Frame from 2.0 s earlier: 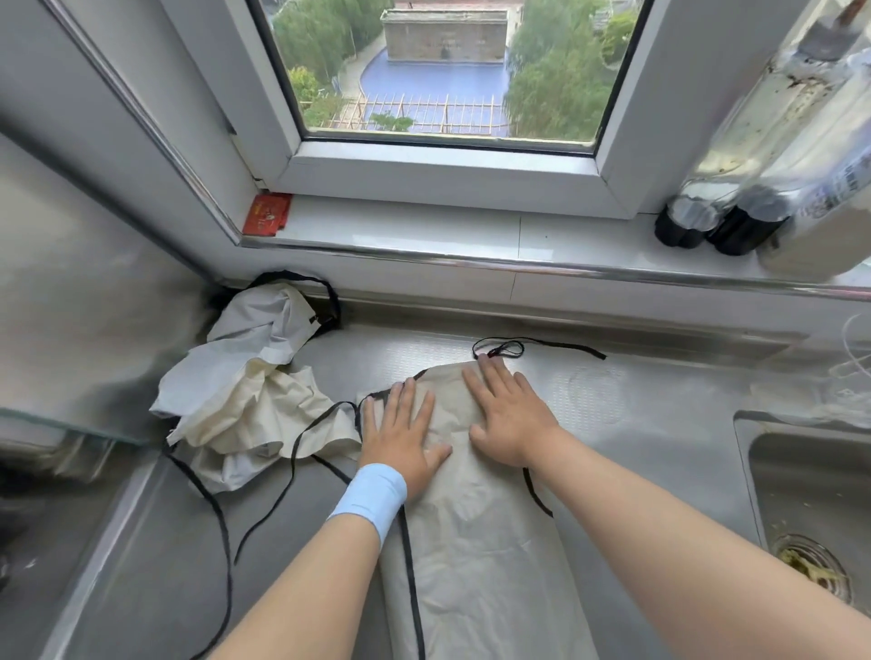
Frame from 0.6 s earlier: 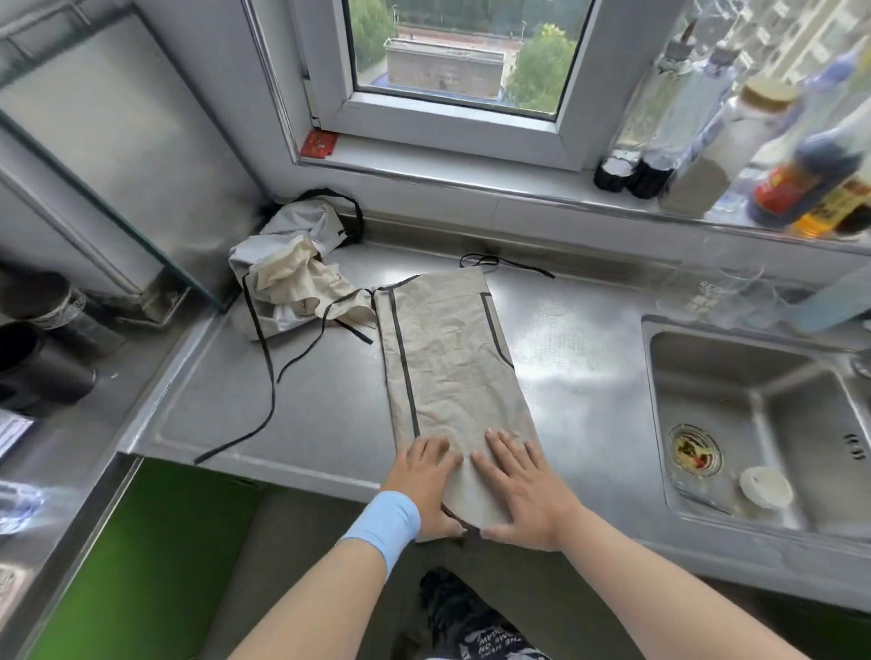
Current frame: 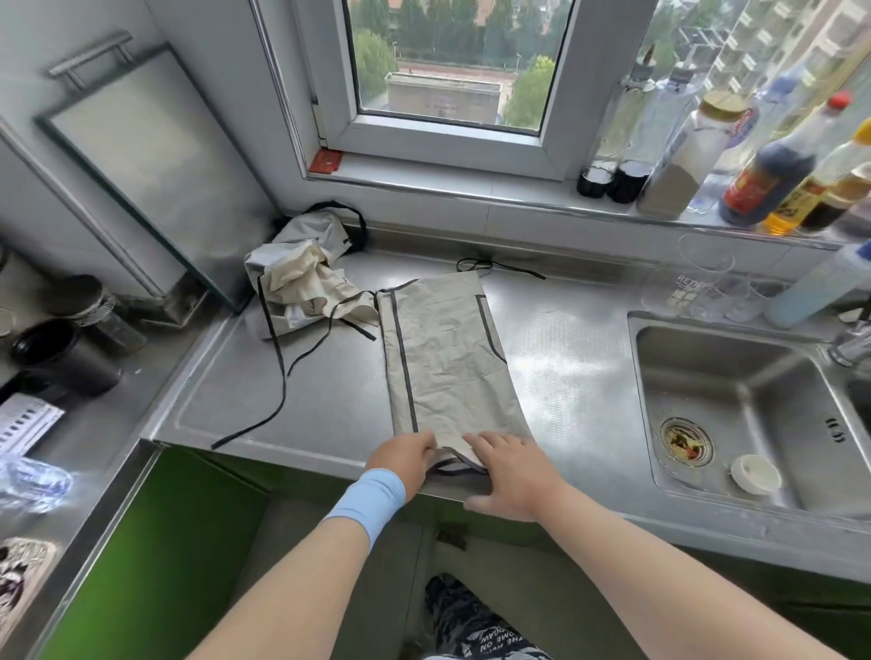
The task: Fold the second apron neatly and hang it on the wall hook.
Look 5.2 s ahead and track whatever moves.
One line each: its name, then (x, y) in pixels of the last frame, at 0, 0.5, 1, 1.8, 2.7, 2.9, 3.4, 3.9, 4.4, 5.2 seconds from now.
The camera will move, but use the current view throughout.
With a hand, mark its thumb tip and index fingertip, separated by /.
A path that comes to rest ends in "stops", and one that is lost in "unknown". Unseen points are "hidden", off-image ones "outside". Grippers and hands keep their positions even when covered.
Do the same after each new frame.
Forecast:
beige apron with black straps: (446, 374) (458, 386) (456, 351) (444, 355) (448, 357) (447, 369) (444, 356) (455, 357) (436, 367) (436, 367)
left hand: (435, 445)/(427, 454) (430, 421)/(446, 417) (430, 307)/(434, 293) (428, 385)/(420, 360) (414, 387)/(412, 394) (414, 388)/(409, 394) (409, 344)/(393, 348) (448, 375)/(452, 359) (418, 378)/(423, 355) (399, 387)/(397, 369)
right hand: (469, 497)/(470, 444) (501, 432)/(497, 423) (504, 358)/(504, 368) (465, 372)/(468, 343) (470, 365)/(493, 374) (484, 385)/(505, 375) (473, 339)/(478, 339) (471, 340)/(473, 328) (455, 368)/(451, 338) (457, 389)/(455, 342)

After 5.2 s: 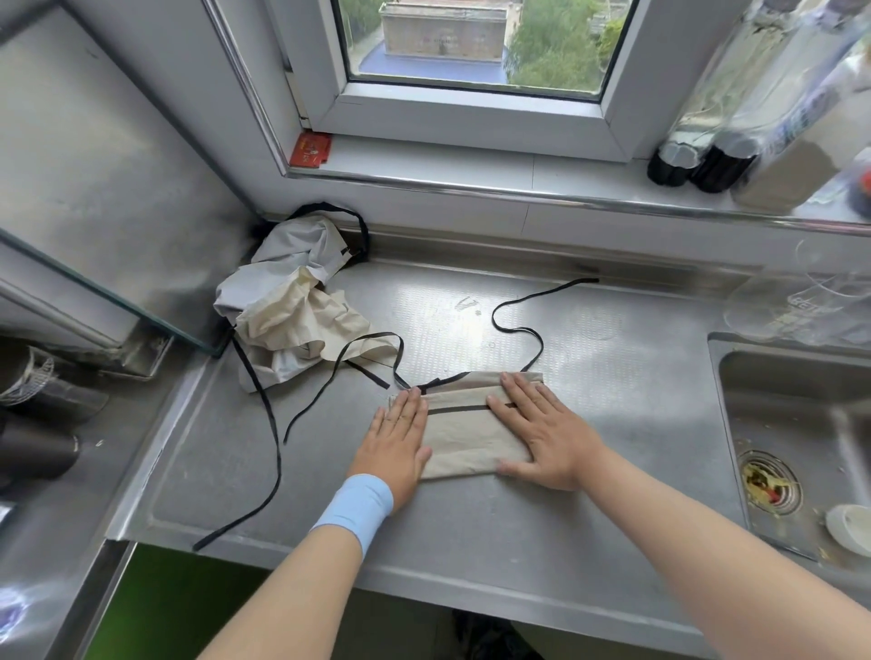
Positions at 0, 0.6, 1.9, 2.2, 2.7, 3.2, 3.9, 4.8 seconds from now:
beige apron with black straps: (463, 429) (463, 406) (459, 391) (460, 391) (463, 386) (467, 384) (470, 386) (409, 358)
left hand: (422, 453)/(418, 421) (420, 430)/(408, 432) (439, 422)/(433, 379) (436, 435)/(436, 393) (423, 389)/(428, 376) (444, 399)/(455, 400) (459, 401)/(465, 358) (389, 379)/(412, 368)
right hand: (497, 462)/(491, 393) (504, 402)/(523, 405) (482, 413)/(469, 368) (497, 402)/(492, 393) (492, 376)/(498, 378) (490, 380)/(485, 374) (489, 399)/(469, 358) (444, 340)/(423, 328)

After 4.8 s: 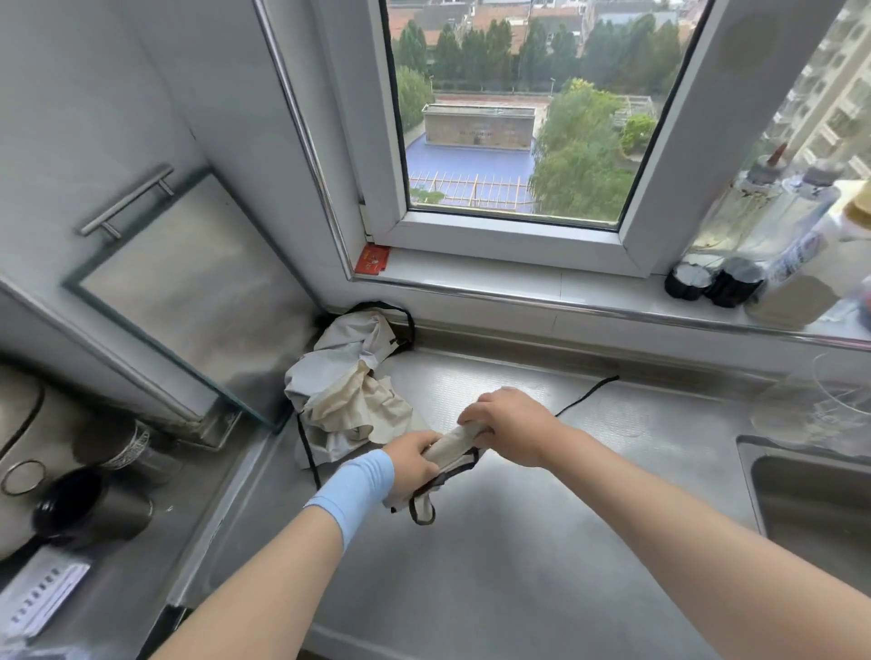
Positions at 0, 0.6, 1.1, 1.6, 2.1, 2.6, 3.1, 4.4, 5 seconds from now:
beige apron with black straps: (450, 449) (372, 427) (336, 377) (323, 342) (340, 313) (376, 341) (333, 323) (358, 375) (390, 383)
left hand: (432, 468)/(453, 459) (369, 453)/(390, 418) (357, 412)/(383, 391) (355, 379)/(365, 362) (359, 330)/(343, 298) (373, 369)/(382, 340) (309, 298)/(332, 309) (335, 341)/(333, 362) (366, 358)/(385, 356)
right hand: (482, 434)/(463, 422) (404, 394)/(381, 380) (353, 363)/(348, 370) (306, 318)/(325, 327) (344, 306)/(368, 341) (345, 299)/(351, 307) (343, 325)/(359, 302) (338, 327)/(368, 338) (413, 404)/(406, 411)

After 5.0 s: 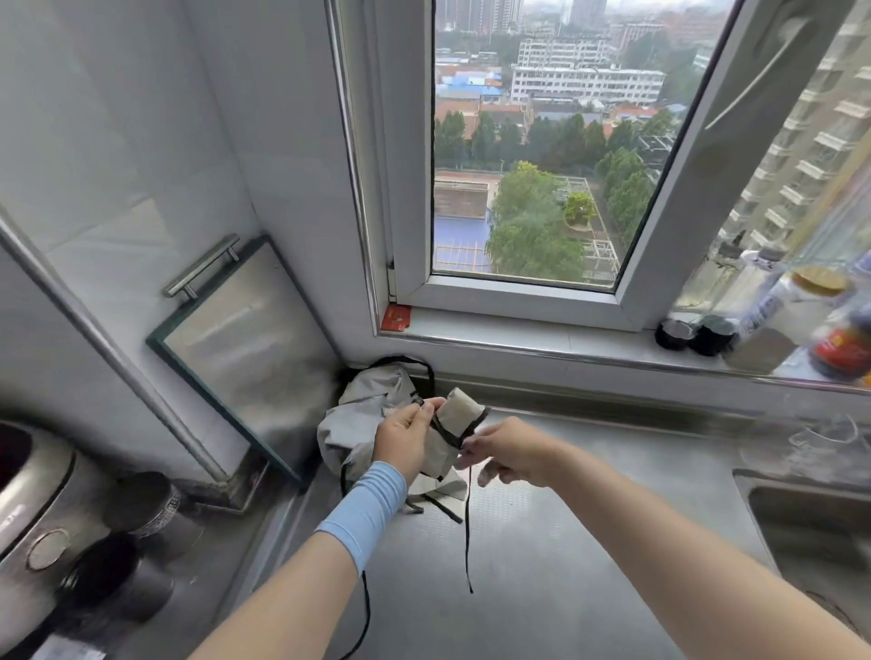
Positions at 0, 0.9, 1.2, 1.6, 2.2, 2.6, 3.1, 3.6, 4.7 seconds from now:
beige apron with black straps: (450, 429) (490, 547) (513, 567) (521, 572) (508, 571) (515, 571) (516, 564) (505, 557) (501, 550)
left hand: (430, 406)/(449, 404) (485, 515)/(492, 528) (507, 531)/(503, 546) (505, 529)/(510, 535) (505, 549)/(506, 546) (494, 544)/(505, 546) (494, 528)/(507, 519) (472, 550)/(485, 569) (483, 533)/(484, 562)
right hand: (471, 448)/(462, 456) (494, 528)/(486, 524) (516, 543)/(525, 542) (521, 536)/(519, 538) (509, 527)/(505, 533) (513, 539)/(530, 540) (504, 539)/(520, 547) (521, 544)/(528, 550) (511, 542)/(518, 548)

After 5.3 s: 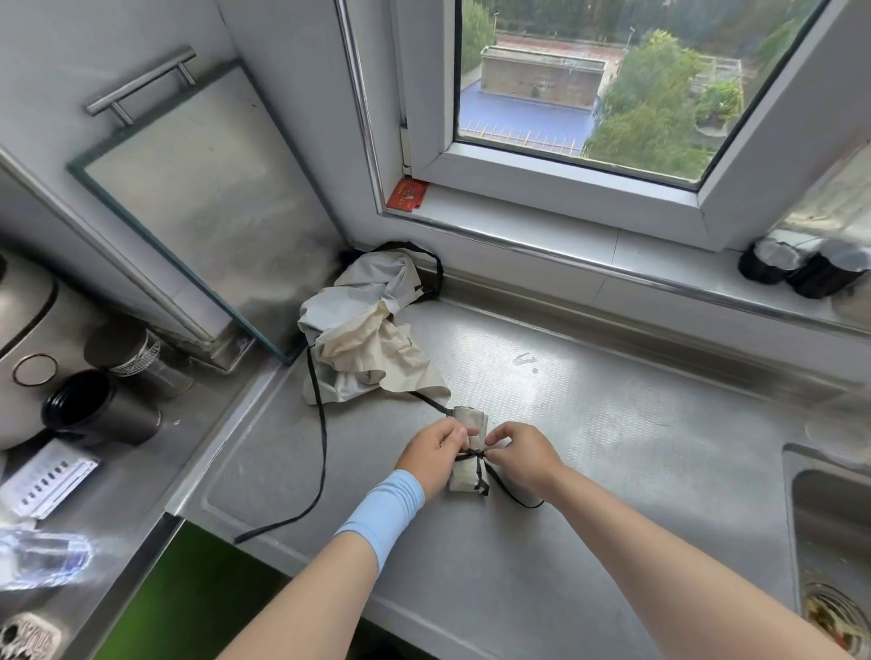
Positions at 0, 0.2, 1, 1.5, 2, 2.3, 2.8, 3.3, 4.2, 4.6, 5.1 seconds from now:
beige apron with black straps: (470, 452) (473, 457) (475, 460) (473, 455) (473, 452) (472, 448) (478, 455) (473, 457) (471, 455) (469, 435) (470, 428)
left hand: (459, 432)/(469, 449) (471, 421)/(479, 437) (477, 425)/(485, 443) (490, 441)/(486, 461) (471, 445)/(479, 451) (477, 423)/(475, 441) (489, 443)/(487, 446) (461, 442)/(470, 447) (451, 438)/(456, 444) (439, 432)/(449, 434) (439, 416)/(451, 423)
right hand: (488, 454)/(488, 448) (490, 444)/(491, 436) (480, 435)/(483, 438) (486, 435)/(490, 435) (496, 450)/(498, 458) (505, 450)/(502, 461) (496, 445)/(502, 447) (483, 451)/(483, 437) (491, 449)/(495, 455) (497, 442)/(493, 448) (490, 429)/(509, 433)

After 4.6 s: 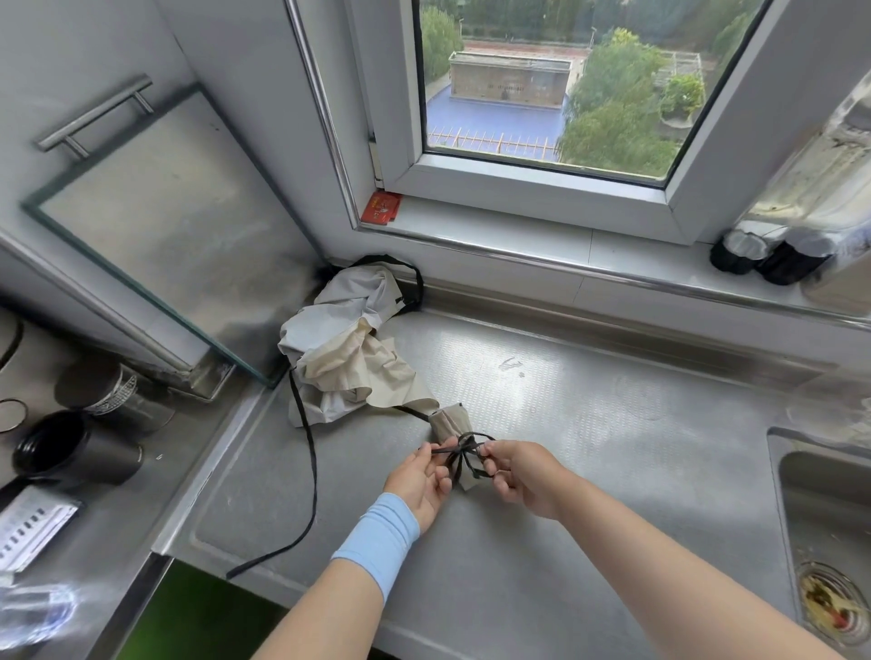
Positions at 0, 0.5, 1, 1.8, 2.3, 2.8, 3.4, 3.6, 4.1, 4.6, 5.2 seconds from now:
beige apron with black straps: (460, 446) (460, 439) (465, 441) (462, 452) (452, 425) (313, 258) outside outside hidden hidden hidden
left hand: (429, 446)/(439, 447) (428, 429)/(441, 435) (427, 439)/(441, 445) (470, 478)/(439, 420) (437, 447)/(438, 421) (290, 259)/(303, 234) outside unknown
right hand: (488, 451)/(484, 457) (480, 438)/(499, 441) (498, 447)/(506, 441) (492, 440)/(453, 411) (468, 436)/(462, 406) (335, 254)/(319, 234) outside unknown

